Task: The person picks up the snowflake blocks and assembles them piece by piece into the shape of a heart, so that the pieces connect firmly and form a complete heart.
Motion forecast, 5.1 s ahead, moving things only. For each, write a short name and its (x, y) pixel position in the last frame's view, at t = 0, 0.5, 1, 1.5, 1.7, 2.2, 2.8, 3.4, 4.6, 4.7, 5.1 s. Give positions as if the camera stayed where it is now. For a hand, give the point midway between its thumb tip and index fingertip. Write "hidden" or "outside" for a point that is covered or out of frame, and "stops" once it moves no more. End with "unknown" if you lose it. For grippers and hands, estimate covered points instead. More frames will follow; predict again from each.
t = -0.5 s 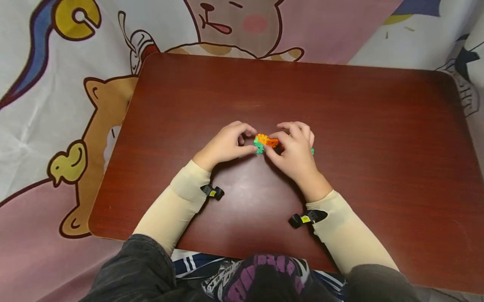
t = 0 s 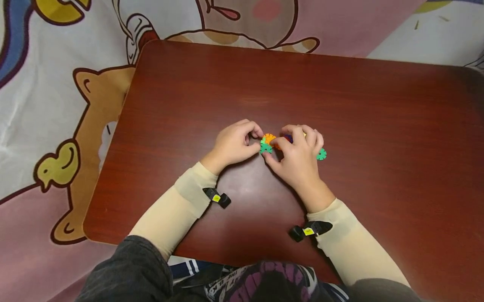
green snowflake block: (265, 148) (266, 149) (261, 138) (261, 139) (262, 139) (262, 139) (263, 142) (260, 142) (256, 136) stops
orange snowflake block: (276, 143) (276, 143) (276, 143) (276, 143) (272, 144) (272, 145) (268, 147) (268, 145) (264, 140) stops
right hand: (275, 148) (275, 149) (279, 142) (279, 142) (279, 144) (277, 145) (275, 146) (277, 143) (280, 143) (281, 141) (284, 136)

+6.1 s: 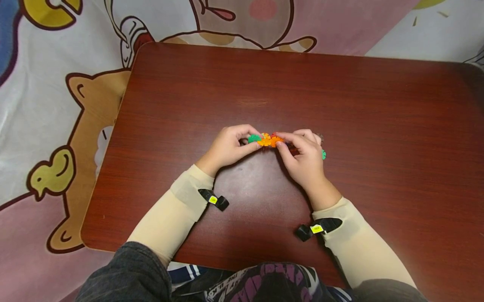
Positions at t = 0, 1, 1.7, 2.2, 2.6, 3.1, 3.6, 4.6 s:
green snowflake block: (254, 139) (254, 141) (251, 137) (244, 142) (242, 139) (242, 140) (243, 143) (242, 133)
orange snowflake block: (262, 143) (263, 145) (259, 142) (254, 141) (250, 141) stops
orange snowflake block: (275, 142) (271, 144) (269, 144) (263, 142) (260, 144) (259, 143) (263, 148) (259, 147)
red snowflake block: (276, 136) (276, 136) (276, 136) (277, 138) (275, 139) (275, 141) (268, 144) (267, 144)
left hand: (267, 142) (266, 145) (269, 142) (263, 141) (264, 142) (266, 141) (267, 145) (256, 128)
right hand: (283, 138) (279, 141) (282, 139) (282, 137) (282, 139) (284, 141) (276, 143) (275, 144)

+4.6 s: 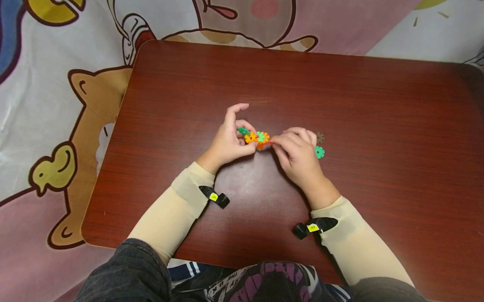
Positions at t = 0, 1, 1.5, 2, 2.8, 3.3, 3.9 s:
green snowflake block: (244, 131) (258, 123) (257, 130) (246, 121) (243, 130) (245, 134) (246, 134)
orange snowflake block: (260, 145) (262, 141) (262, 147) (257, 134) (255, 139) (256, 144) (256, 147)
red snowflake block: (268, 143) (273, 142) (269, 148) (265, 132) (263, 137) (264, 144) (264, 147)
blue snowflake block: (284, 139) (284, 139) (284, 139) (282, 138) (276, 138) (274, 140) (271, 142)
left hand: (257, 126) (266, 134) (267, 141) (261, 133) (261, 142) (263, 147) (265, 148)
right hand: (276, 143) (278, 141) (275, 146) (286, 136) (282, 137) (281, 137) (278, 141)

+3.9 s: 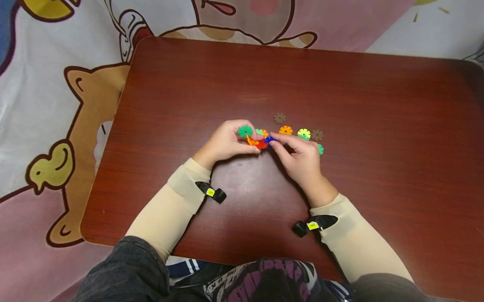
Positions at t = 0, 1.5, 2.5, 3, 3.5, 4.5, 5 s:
orange snowflake block: (250, 140) (246, 151) stops
blue snowflake block: (268, 139) (256, 137) (258, 135) (257, 136) (260, 135) (257, 133) (254, 132)
orange snowflake block: (286, 131) (283, 131) (273, 137) (270, 139) (269, 140) (266, 135) (265, 132)
left hand: (264, 145) (262, 137) (261, 137) (261, 138) (265, 136) (261, 133) (268, 134)
right hand: (277, 139) (287, 130) (278, 136) (276, 138) (276, 139) (289, 131) (288, 133)

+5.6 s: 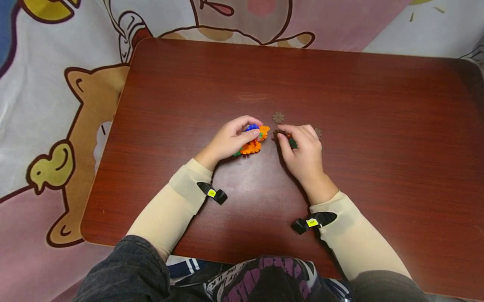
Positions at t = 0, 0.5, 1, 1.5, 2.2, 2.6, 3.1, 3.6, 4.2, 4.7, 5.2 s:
brown snowflake block: (278, 135) (275, 135) (275, 134) (275, 134) (275, 135) (275, 135) (275, 136) (274, 135) (272, 133) (267, 123) (264, 127)
right hand: (284, 129) (282, 130) (282, 130) (283, 130) (284, 133) (285, 133) (283, 132) (283, 133) (281, 133) (292, 129) (293, 132)

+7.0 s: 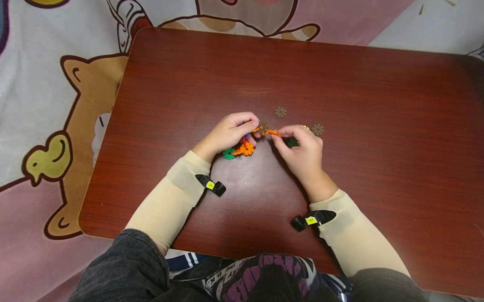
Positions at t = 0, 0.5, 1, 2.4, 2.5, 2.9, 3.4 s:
green snowflake block: (228, 154) (228, 157) (228, 159) (234, 168) stops
orange snowflake block: (238, 152) (237, 156) (237, 158) (240, 163) stops
orange snowflake block: (247, 149) (247, 155) (247, 156) stops
red snowflake block: (244, 143) (245, 148) (245, 151) stops
blue snowflake block: (245, 137) (247, 141) (248, 145) (239, 144) stops
orange snowflake block: (256, 130) (256, 134) (257, 137) (245, 134) (245, 135) hidden hidden
brown snowflake block: (262, 128) (264, 132) (263, 135) (252, 134) (252, 135) hidden hidden
orange snowflake block: (273, 133) (271, 136) (269, 140) (258, 130) (258, 130) (263, 130) (265, 130)
red snowflake block: hidden hidden hidden (285, 148) (285, 148) (288, 138) (277, 132)
right hand: (280, 134) (278, 137) (275, 141) (287, 149) (287, 149) (287, 137) (284, 131)

